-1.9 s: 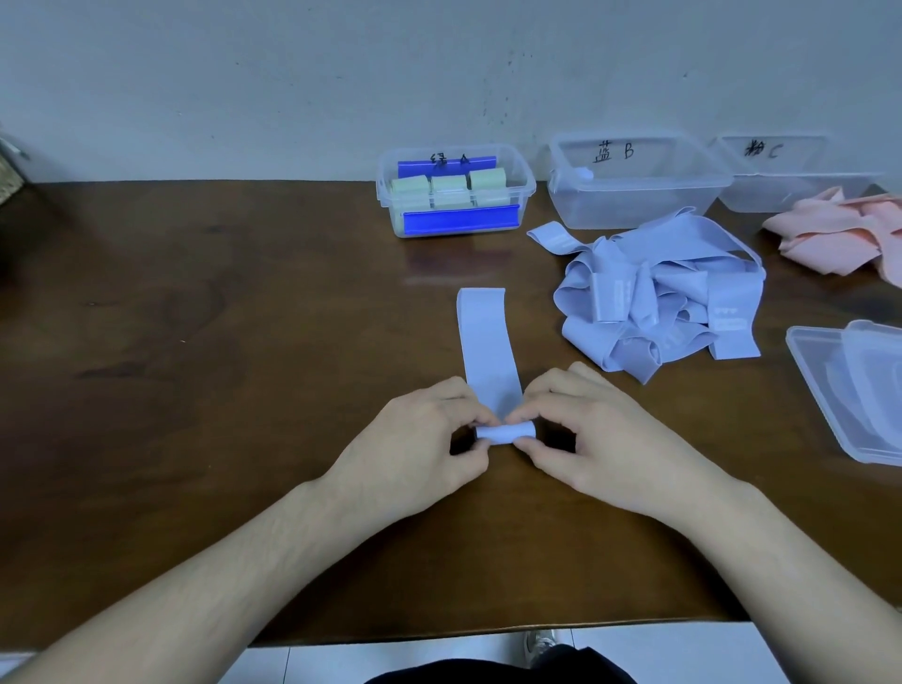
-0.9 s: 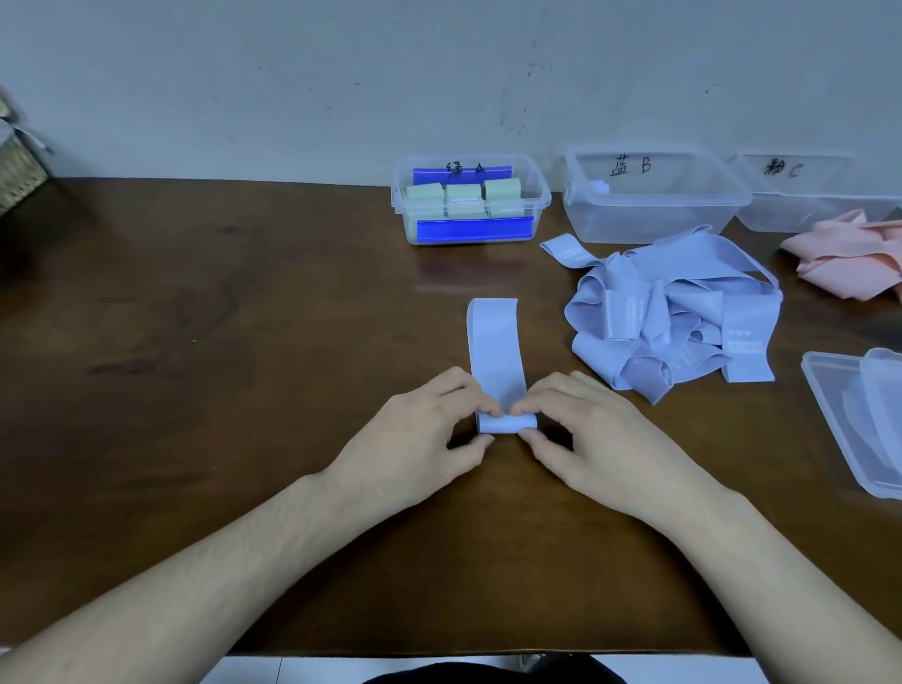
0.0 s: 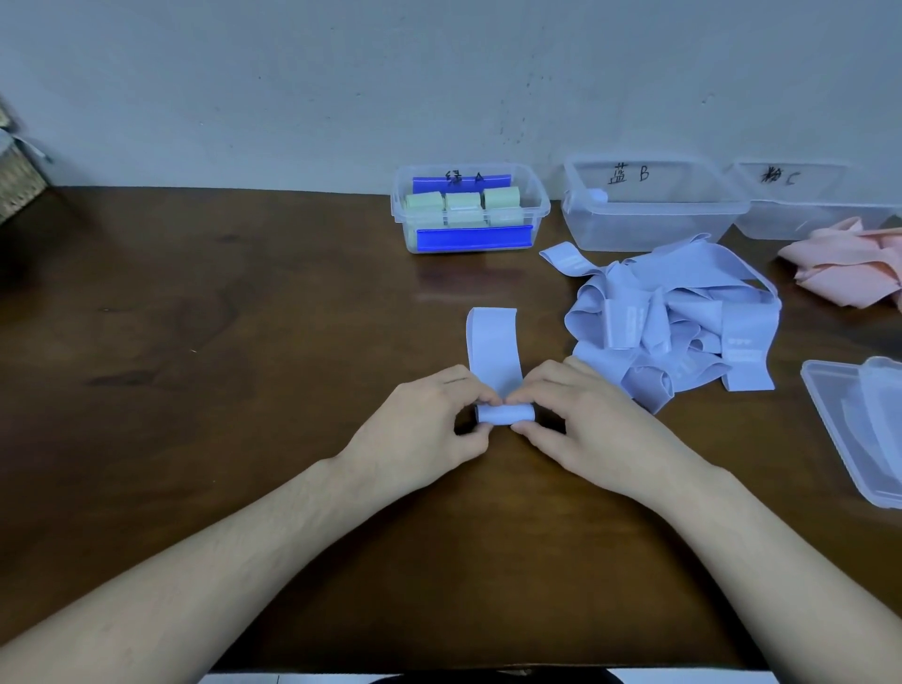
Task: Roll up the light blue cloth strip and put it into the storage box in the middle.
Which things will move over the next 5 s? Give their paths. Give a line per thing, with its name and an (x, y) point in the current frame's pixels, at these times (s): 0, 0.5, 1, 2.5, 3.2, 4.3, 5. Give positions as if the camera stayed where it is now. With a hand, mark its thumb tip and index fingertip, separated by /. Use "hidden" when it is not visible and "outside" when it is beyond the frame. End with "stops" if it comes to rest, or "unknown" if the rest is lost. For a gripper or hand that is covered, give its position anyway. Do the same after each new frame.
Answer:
light blue cloth strip: (498, 378) (500, 427) (500, 423) (498, 397) (509, 466) (507, 442) (537, 388)
left hand: (488, 425)/(500, 407) (493, 475)/(507, 453) (491, 475)/(503, 453) (482, 427)/(493, 401) (487, 492)/(496, 468) (492, 455)/(490, 428) (533, 375)/(546, 376)
right hand: (516, 426)/(503, 406) (525, 480)/(506, 460) (521, 472)/(521, 458) (518, 434)/(504, 405) (527, 501)/(510, 474) (518, 460)/(507, 433) (517, 448)/(532, 346)

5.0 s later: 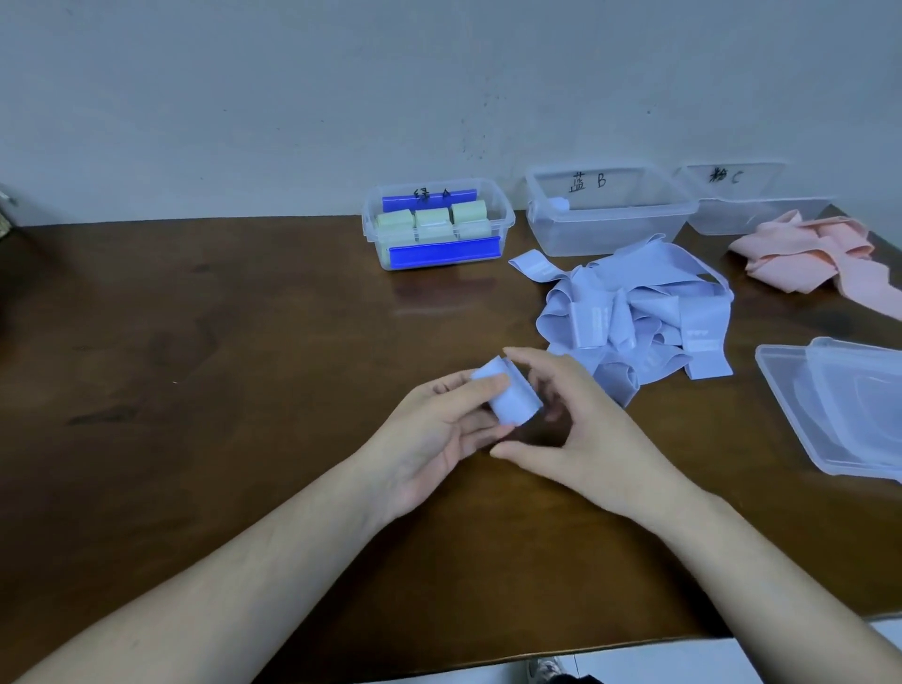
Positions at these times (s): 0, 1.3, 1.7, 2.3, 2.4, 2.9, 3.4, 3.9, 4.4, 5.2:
light blue cloth strip: (510, 392) (634, 222) (634, 193) (609, 166) (602, 177) (557, 209) (550, 220) stops
left hand: (505, 380)/(518, 380) (634, 240)/(631, 222) (621, 206)/(635, 177) (590, 166)/(600, 138) (568, 155)/(584, 144) (549, 178)/(552, 186) (544, 196)/(541, 208) (541, 200)/(536, 212) (544, 197)/(541, 202) (593, 186)/(598, 185)
right hand: (496, 451)/(502, 353) (656, 232)/(648, 208) (647, 196)/(633, 176) (618, 174)/(607, 167) (615, 180)/(603, 175) (570, 210)/(557, 209) (563, 221)/(549, 213) (556, 227)/(549, 212) (556, 225)/(551, 202) (632, 195)/(618, 194)

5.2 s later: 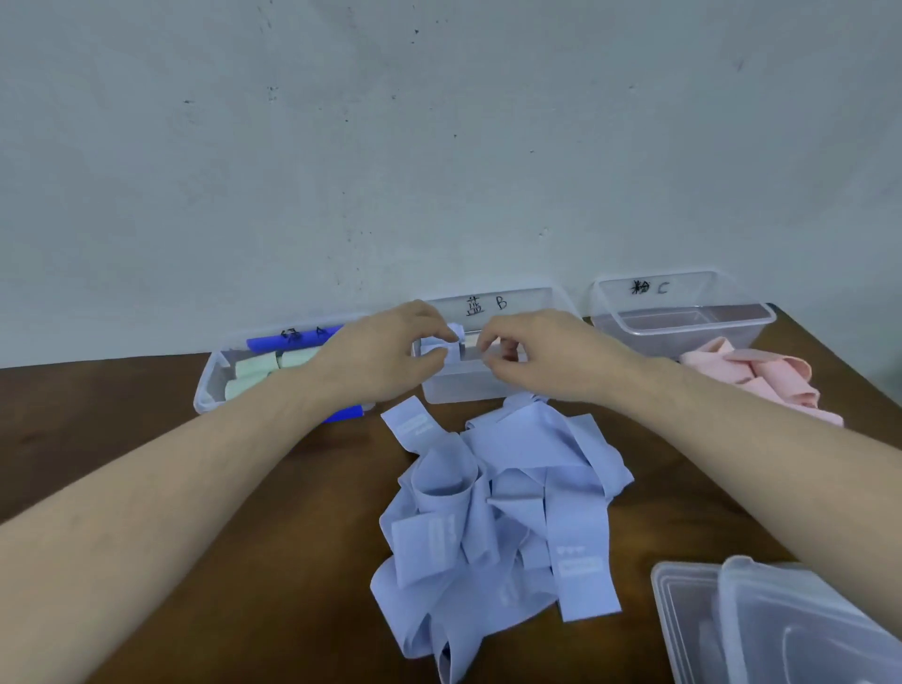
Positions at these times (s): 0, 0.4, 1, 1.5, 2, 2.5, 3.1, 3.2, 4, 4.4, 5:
light blue cloth strip: (427, 544) (427, 544) (386, 532) (225, 631) (147, 672) outside (168, 616) (171, 611) (256, 630) outside outside
left hand: (443, 347)/(458, 340) (436, 429)/(427, 464) (368, 536)/(385, 491) (153, 617)/(177, 584) (47, 629)/(86, 621) (38, 561)/(81, 544) (117, 530)/(146, 483) (124, 515)/(141, 463) (229, 515)/(233, 467) (192, 647)/(219, 622) outside
right hand: (490, 357)/(478, 352) (467, 474)/(464, 456) (395, 517)/(407, 520) (199, 605)/(242, 587) (276, 555)/(299, 587) (371, 535)/(403, 519) (112, 614)/(127, 613) (100, 631)/(131, 614) outside/(230, 618) outside/(227, 649) outside

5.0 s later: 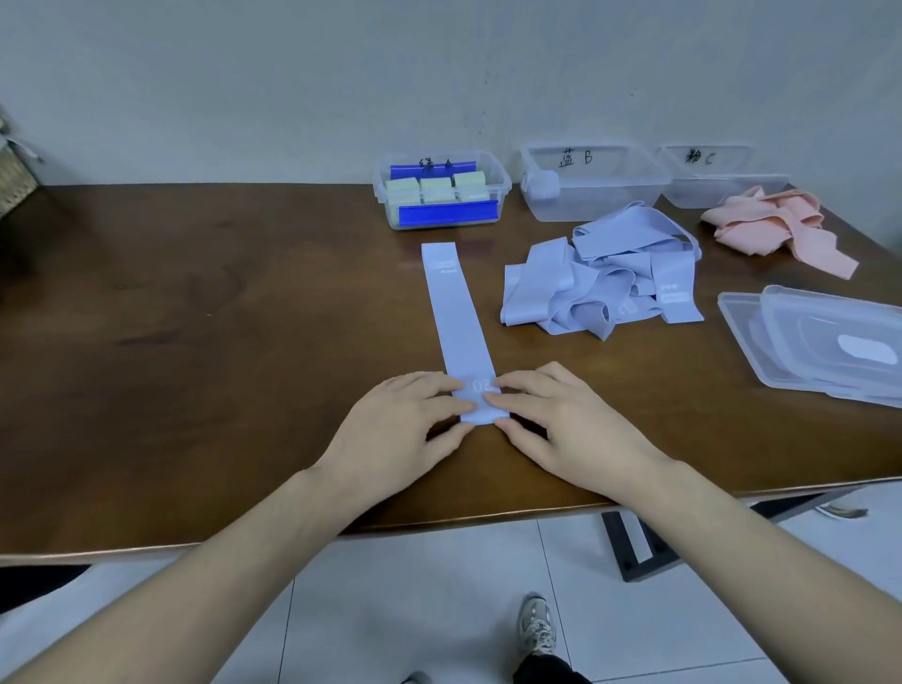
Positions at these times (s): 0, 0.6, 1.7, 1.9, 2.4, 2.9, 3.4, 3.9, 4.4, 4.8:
light blue cloth strip: (459, 331) (454, 345) (454, 340) (453, 337) (452, 329) (457, 341) (454, 355) (453, 350) (453, 343) (454, 339)
left hand: (467, 421)/(469, 412) (462, 440)/(472, 432) (461, 424)/(466, 416) (463, 410)/(469, 404) (458, 412)/(462, 398) (458, 422)/(464, 417) (458, 431)/(464, 428) (455, 424)/(462, 420) (451, 413)/(460, 408) (451, 403)/(460, 393)
right hand: (501, 419)/(486, 393) (492, 436)/(481, 425) (490, 423)/(482, 420) (488, 417)/(476, 411) (488, 405)/(473, 398) (492, 426)/(476, 414) (490, 440)/(476, 429) (490, 436)/(478, 418) (486, 416)/(471, 398) (485, 406)/(473, 397)

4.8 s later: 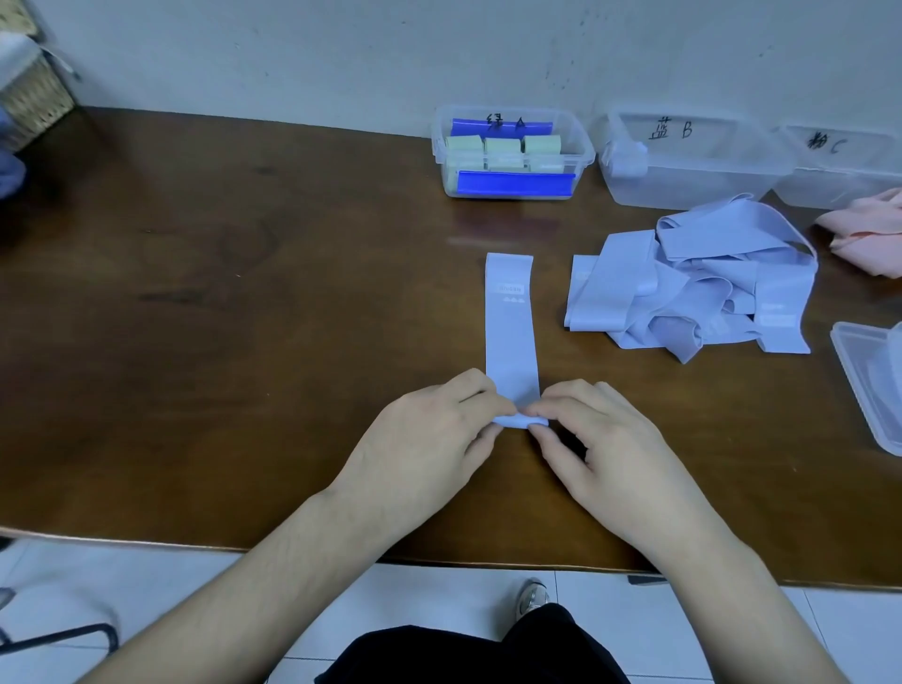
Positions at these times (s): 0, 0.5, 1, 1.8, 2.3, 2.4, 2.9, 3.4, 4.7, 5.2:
light blue cloth strip: (512, 347) (510, 355) (506, 387) (506, 375) (505, 369) (505, 366) (504, 360) (503, 352) (517, 394) (517, 385)
left hand: (499, 423)/(510, 412) (494, 433)/(506, 420) (500, 465)/(509, 444) (492, 444)/(505, 427) (490, 426)/(505, 408) (492, 425)/(505, 402) (486, 407)/(499, 392) (492, 411)/(502, 382) (507, 430)/(514, 410) (501, 426)/(510, 404)
right hand: (539, 431)/(524, 416) (533, 437)/(522, 423) (534, 481)/(523, 451) (536, 451)/(523, 432) (529, 440)/(516, 420) (530, 433)/(517, 416) (523, 427)/(511, 400) (524, 399)/(507, 373) (533, 453)/(523, 421) (532, 436)/(522, 403)

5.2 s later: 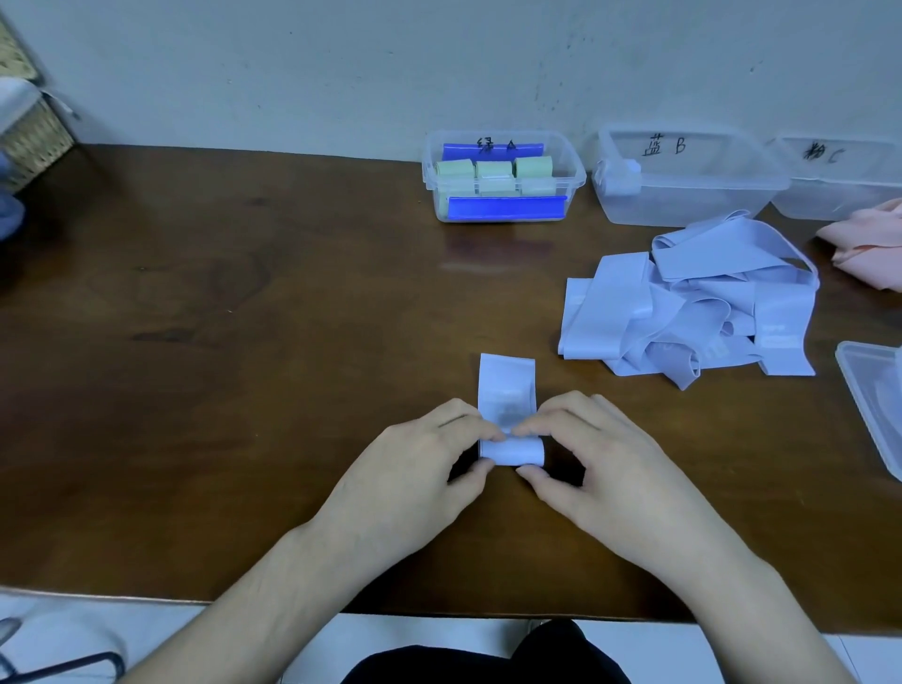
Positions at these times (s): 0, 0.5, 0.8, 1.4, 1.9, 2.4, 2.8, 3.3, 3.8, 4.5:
light blue cloth strip: (509, 420) (509, 411) (509, 407) (509, 398) (511, 389) (512, 376) (511, 374) (524, 361) (531, 386) (573, 340)
left hand: (492, 464)/(501, 440) (488, 454)/(500, 431) (489, 435)/(503, 413) (489, 422)/(501, 401) (487, 403)/(504, 387) (488, 380)/(507, 353) (491, 383)/(512, 353) (526, 352)/(534, 345) (547, 365)/(558, 358) (586, 344)/(588, 327)
right hand: (525, 474)/(514, 439) (527, 456)/(515, 427) (525, 450)/(518, 420) (523, 431)/(520, 404) (523, 422)/(519, 392) (523, 392)/(522, 345) (517, 392)/(524, 370) (517, 388)/(543, 368) (521, 419)/(522, 355) (559, 384)/(571, 314)

